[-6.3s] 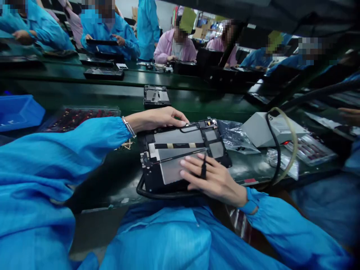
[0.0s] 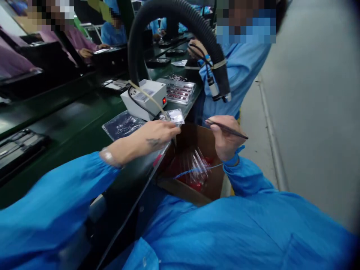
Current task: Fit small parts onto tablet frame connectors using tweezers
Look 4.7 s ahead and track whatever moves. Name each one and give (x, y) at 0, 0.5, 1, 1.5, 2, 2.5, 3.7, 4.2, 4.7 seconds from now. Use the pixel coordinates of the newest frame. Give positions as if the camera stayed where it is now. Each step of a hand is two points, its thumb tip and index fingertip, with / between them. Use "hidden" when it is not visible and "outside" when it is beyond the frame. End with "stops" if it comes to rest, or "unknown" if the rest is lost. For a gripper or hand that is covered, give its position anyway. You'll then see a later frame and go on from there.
black tweezers: (227, 130) (234, 111) (131, 139) (23, 208) (26, 207) (24, 206) hidden hidden outside
open tablet frame with silver battery: (42, 257) (42, 257) (42, 257) outside outside outside outside stops
left hand: (172, 135)/(179, 135) (216, 122)/(217, 112) unknown
right hand: (211, 124)/(208, 121) (242, 114)/(233, 116) (133, 137)/(133, 134) (5, 226)/(28, 219) (13, 224)/(30, 220) (13, 223)/(28, 218) unknown

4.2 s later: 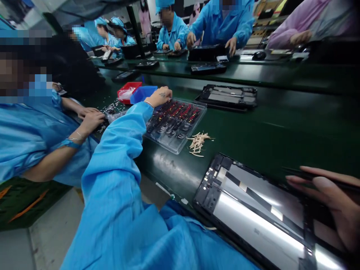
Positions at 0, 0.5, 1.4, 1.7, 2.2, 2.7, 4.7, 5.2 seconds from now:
black tweezers: hidden (287, 168) (283, 171) (277, 178) (285, 174) (322, 166) hidden hidden
thin black flex cable: hidden hidden (269, 157) (247, 156) (259, 153) (277, 151) hidden hidden
beige adhesive backing strip: hidden hidden hidden (236, 143) (218, 133) hidden hidden hidden
left hand: (168, 100)/(171, 99) (202, 95)/(205, 93) (258, 158)/(257, 158) (230, 137)/(227, 140) (215, 140)/(224, 138) (266, 161)/(248, 163) (172, 197)/(174, 195) unknown

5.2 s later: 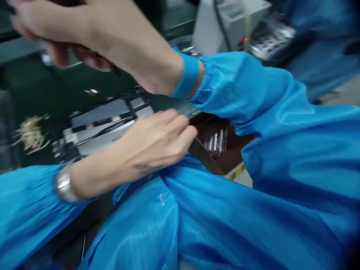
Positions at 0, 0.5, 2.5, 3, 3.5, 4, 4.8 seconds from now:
black tweezers: hidden hidden hidden hidden (70, 82) (127, 89) (133, 91)
open tablet frame with silver battery: (104, 127) (104, 127) (104, 127) (104, 127) (104, 127) (111, 134) (119, 135)
thin black flex cable: hidden hidden hidden hidden (19, 90) (101, 103) (112, 104)
left hand: (184, 138)/(183, 138) (191, 116)/(187, 117) (18, 203)/(31, 194) (54, 213)/(62, 201) outside (63, 113)/(75, 106) (91, 118)/(99, 114)

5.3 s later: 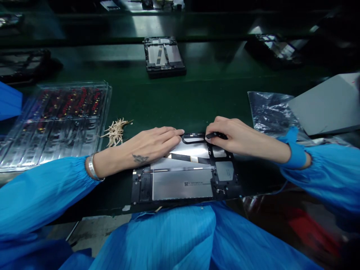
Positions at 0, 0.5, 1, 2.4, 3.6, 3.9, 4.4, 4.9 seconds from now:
black tweezers: (217, 136) (216, 136) (220, 134) hidden (359, 180) (315, 165) (281, 153) (271, 201)
open tablet frame with silver battery: (183, 168) (183, 168) (183, 169) (180, 170) hidden (253, 124) (215, 152) (154, 215)
left hand: (173, 148)/(177, 144) (171, 145)/(177, 142) (172, 148)/(184, 140) (191, 136)/(199, 133) (193, 137)/(180, 127) (189, 112)/(172, 132) (184, 111)/(171, 132) (177, 120)/(177, 103)

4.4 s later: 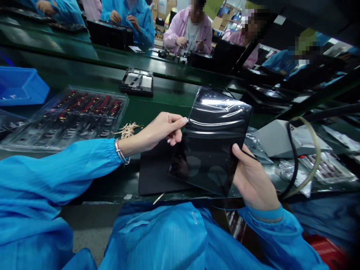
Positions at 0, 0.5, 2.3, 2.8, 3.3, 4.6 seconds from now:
black tweezers: (247, 154) (239, 161) (200, 141) (197, 140) (196, 146) (131, 125)
open tablet frame with silver battery: (211, 141) (185, 157) (183, 81) stops
open tablet frame with silver battery: (138, 81) (138, 81) (125, 74) (129, 52) (204, 116) (194, 122)
left hand: (191, 120)/(181, 132) (185, 126)/(185, 116) (128, 58)/(122, 52) (123, 32)/(121, 35) (194, 101)/(194, 101) (67, 165)/(81, 157)
right hand: (233, 145)/(225, 135) (212, 170)/(204, 157) (191, 147)/(185, 136) (188, 146)/(183, 136) (190, 149)/(183, 143) (121, 127)/(123, 123)

